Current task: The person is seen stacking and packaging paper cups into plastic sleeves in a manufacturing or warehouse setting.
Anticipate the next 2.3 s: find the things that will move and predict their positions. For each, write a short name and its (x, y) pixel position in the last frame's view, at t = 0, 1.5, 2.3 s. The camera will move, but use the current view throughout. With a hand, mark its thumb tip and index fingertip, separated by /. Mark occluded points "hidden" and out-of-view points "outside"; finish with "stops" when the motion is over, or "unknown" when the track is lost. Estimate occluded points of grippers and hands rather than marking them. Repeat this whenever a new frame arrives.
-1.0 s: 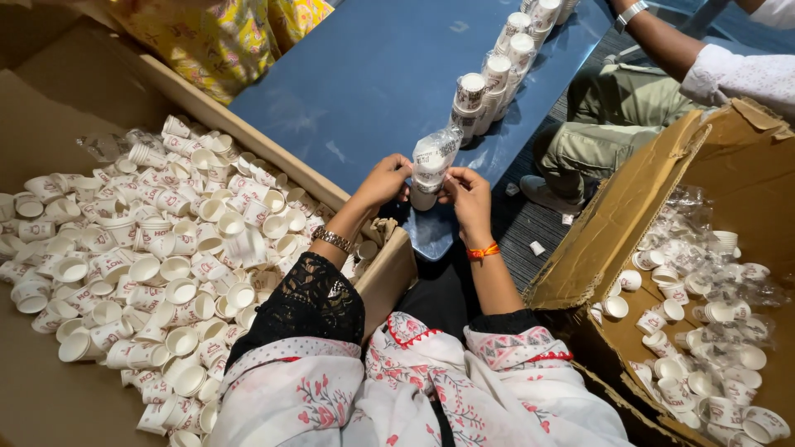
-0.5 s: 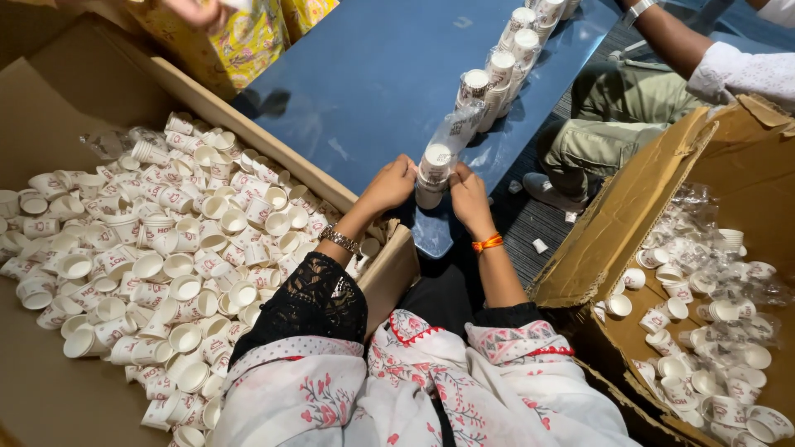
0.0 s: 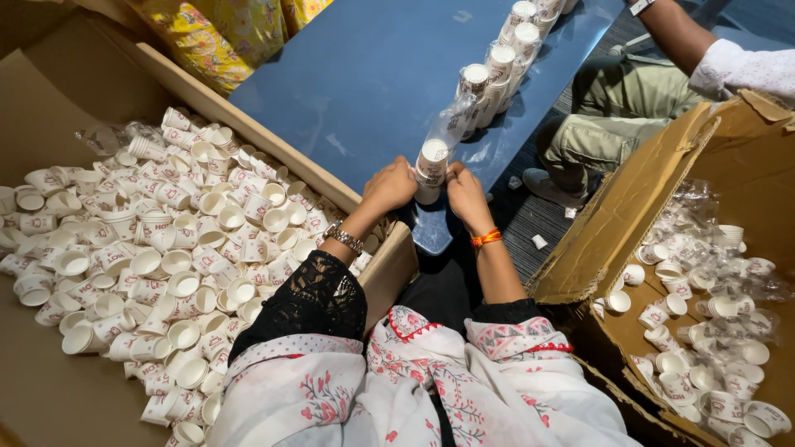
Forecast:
clear plastic sleeve: (445, 134) (463, 143) (455, 165)
left hand: (412, 169)/(402, 168) (424, 174)/(424, 181) (409, 152)/(408, 147)
right hand: (449, 170)/(447, 174) (439, 185)/(439, 187) (440, 189)/(436, 196)

